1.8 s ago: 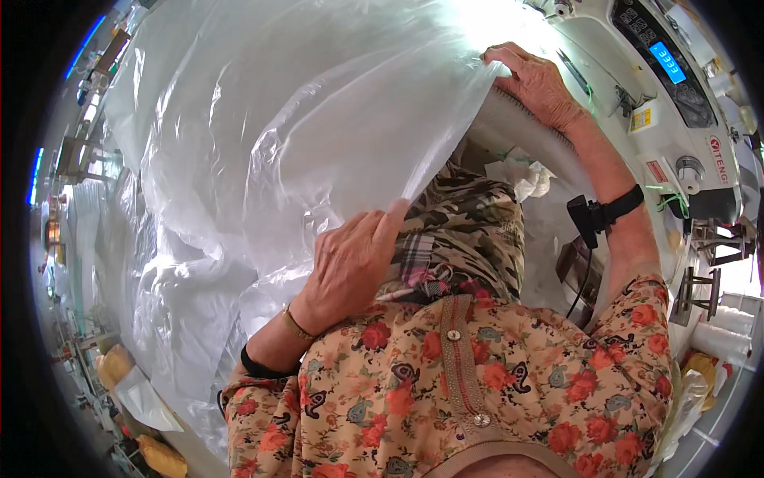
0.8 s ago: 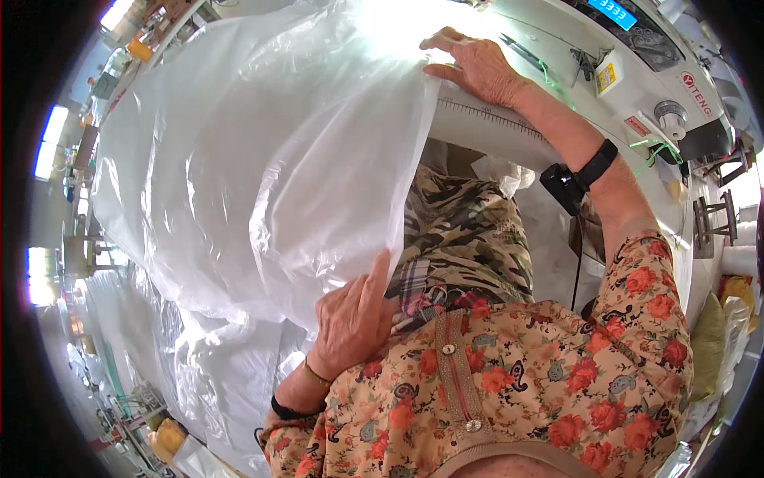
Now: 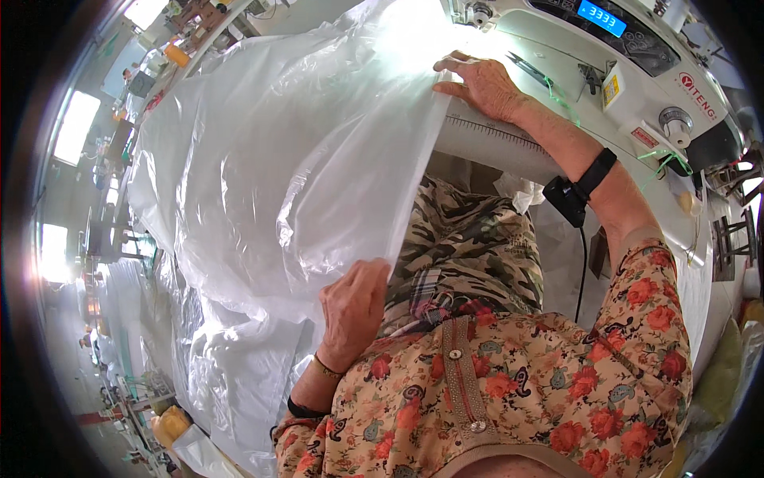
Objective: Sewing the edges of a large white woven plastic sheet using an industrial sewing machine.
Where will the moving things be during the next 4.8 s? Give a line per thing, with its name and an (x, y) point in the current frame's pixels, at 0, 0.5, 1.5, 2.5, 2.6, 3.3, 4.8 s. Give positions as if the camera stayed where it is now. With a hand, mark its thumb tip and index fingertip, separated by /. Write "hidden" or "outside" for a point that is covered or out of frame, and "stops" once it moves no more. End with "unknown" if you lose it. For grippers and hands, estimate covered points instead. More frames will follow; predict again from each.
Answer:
large translucent white plastic sheet: (286, 167) (290, 184) (317, 142) (276, 135) (276, 135) (292, 151) (297, 156)
left hand: (382, 272)/(381, 263) (403, 300)/(410, 269) (430, 270)/(438, 258) (432, 106)/(427, 95) (437, 110)/(432, 95) (334, 102)/(323, 77) (388, 221)/(380, 218)
right hand: (435, 87)/(439, 68) (437, 87)/(443, 70) (452, 82)/(474, 78) (449, 93)/(451, 81) (453, 87)/(453, 75) (449, 174)/(444, 151) (405, 256)/(402, 257)

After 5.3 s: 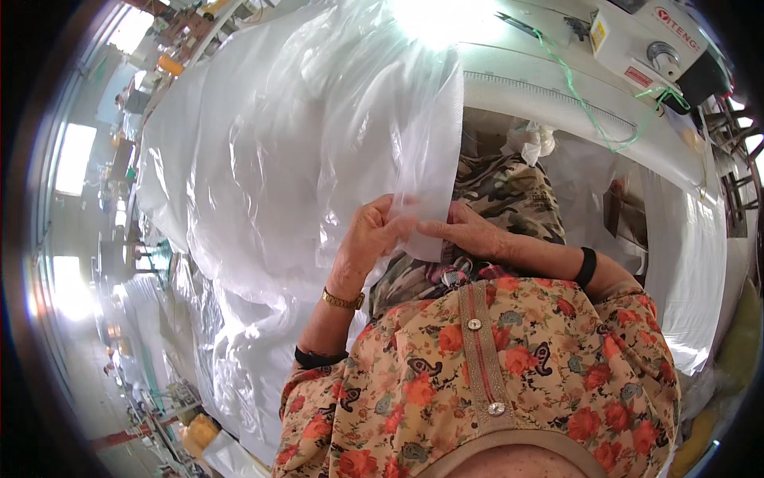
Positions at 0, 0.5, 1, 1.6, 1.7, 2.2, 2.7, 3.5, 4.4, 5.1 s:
large translucent white plastic sheet: (298, 149) (302, 161) (298, 155) (295, 175) (296, 184) (299, 194) (308, 198) (296, 125) (260, 129) (278, 111)
left hand: (415, 213)/(413, 197) (388, 216)/(387, 218) (411, 226)/(409, 225) (419, 224)/(417, 230) (412, 227)/(412, 230) (401, 256)/(402, 212) (422, 248)/(423, 221) (423, 238)/(418, 237) (427, 49)/(425, 48) (327, 181)/(318, 165)
right hand: (420, 224)/(407, 219) (421, 232)/(412, 230) (421, 247)/(416, 236) (422, 274)/(420, 263) (428, 265)/(426, 257) (443, 65)/(426, 65) (449, 60)/(425, 57) (453, 43)/(462, 30) (431, 51)/(433, 38) (445, 64)/(436, 52)

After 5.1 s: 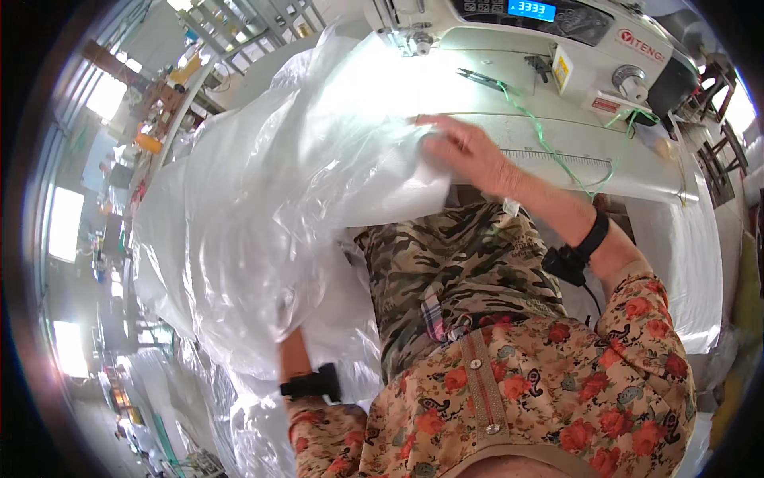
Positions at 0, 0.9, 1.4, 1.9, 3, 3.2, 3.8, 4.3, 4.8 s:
large translucent white plastic sheet: (281, 197) (285, 202) (285, 212) (288, 214) (288, 201) (286, 203) (294, 203) (302, 219) (294, 227)
left hand: (330, 255)/(320, 241) (359, 149)/(347, 129) (339, 144)/(335, 130) (377, 141)/(384, 128) (401, 123)/(389, 127) (399, 124)/(388, 127) (418, 144)/(412, 140) (419, 148)/(419, 141) (422, 147)/(421, 139)
right hand: (426, 145)/(416, 132) (444, 199)/(450, 219) (426, 160)/(427, 152) (422, 142)/(418, 134) (413, 148)/(425, 139) (422, 140)/(429, 135) (437, 126)/(436, 120) (453, 219)/(450, 198) (456, 219)/(460, 209)

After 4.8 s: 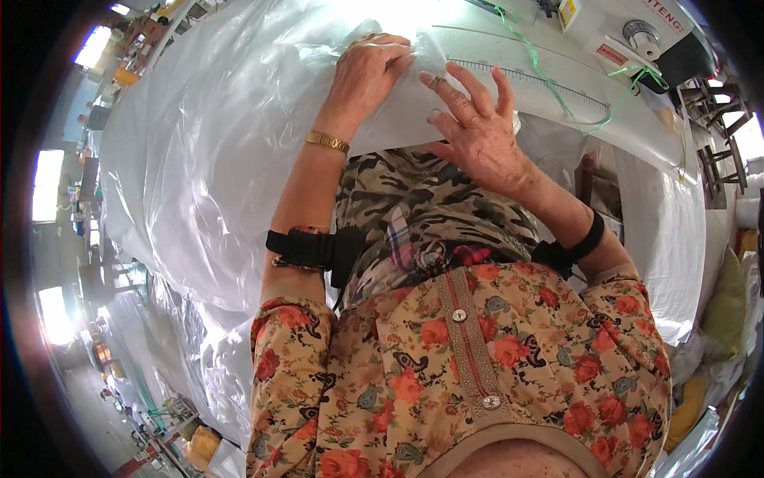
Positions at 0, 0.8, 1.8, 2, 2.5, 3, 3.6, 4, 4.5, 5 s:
large translucent white plastic sheet: (251, 137) (249, 144) (250, 157) (253, 158) (269, 123) (277, 103) (284, 103) (277, 111) (264, 106) (266, 106)
left hand: (408, 57)/(408, 49) (413, 57)/(411, 51) (416, 57)/(414, 52) (417, 59)/(414, 53) (425, 54)/(422, 48) (420, 53)/(419, 49) (424, 57)/(423, 53) (436, 57)/(435, 53) (448, 55)/(445, 52) (448, 67)/(448, 57)
right hand: (437, 140)/(443, 128) (438, 132)/(434, 120) (453, 126)/(453, 125) (467, 134)/(465, 125) (458, 140)/(461, 131) (422, 131)/(416, 148) (432, 132)/(433, 148) (459, 121)/(472, 134) (480, 115)/(498, 120) (478, 109)/(488, 104)

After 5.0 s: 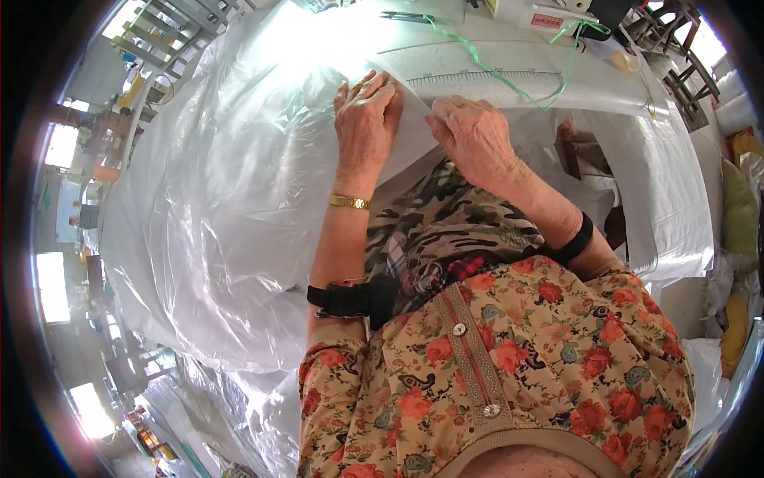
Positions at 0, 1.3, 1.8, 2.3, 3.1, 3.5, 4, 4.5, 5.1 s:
large translucent white plastic sheet: (245, 185) (251, 187) (247, 189) (241, 191) (202, 186) (202, 185) (197, 209) (189, 191) (195, 189)
left hand: (397, 96)/(394, 85) (431, 152)/(411, 110) (429, 148)/(416, 112) (395, 142)/(405, 128) (341, 96)/(344, 93) (340, 65)/(337, 64) (365, 135)/(338, 99) (217, 192)/(190, 151) (328, 80)/(320, 73)
right hand: (436, 127)/(444, 119) (397, 89)/(396, 79) (394, 88)/(389, 70) (386, 89)/(376, 62) (362, 72)/(357, 54) (367, 57)/(363, 51) (360, 61)/(365, 55) (359, 70)/(356, 64) (353, 70)/(355, 64)

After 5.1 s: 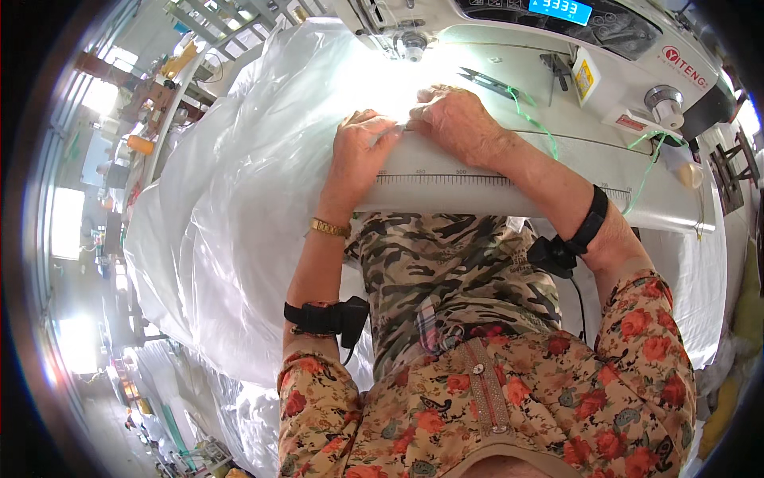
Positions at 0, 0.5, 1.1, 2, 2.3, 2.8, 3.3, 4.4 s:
large translucent white plastic sheet: (257, 191) (251, 194) (250, 197) (252, 191) (253, 192) (254, 199) (247, 209) (280, 252)
left hand: (398, 132)/(392, 124) (397, 116)/(388, 116) (409, 111)/(389, 106) (393, 120)/(389, 113) (387, 113)/(380, 118) (389, 101)/(382, 101) (379, 112)/(380, 110) (301, 281)/(284, 272)
right hand: (421, 128)/(423, 123) (416, 116)/(424, 116) (422, 114)/(423, 99) (441, 124)/(437, 121) (440, 119)/(439, 113) (434, 112)/(431, 103) (431, 120)/(427, 102) (461, 212)/(450, 193)

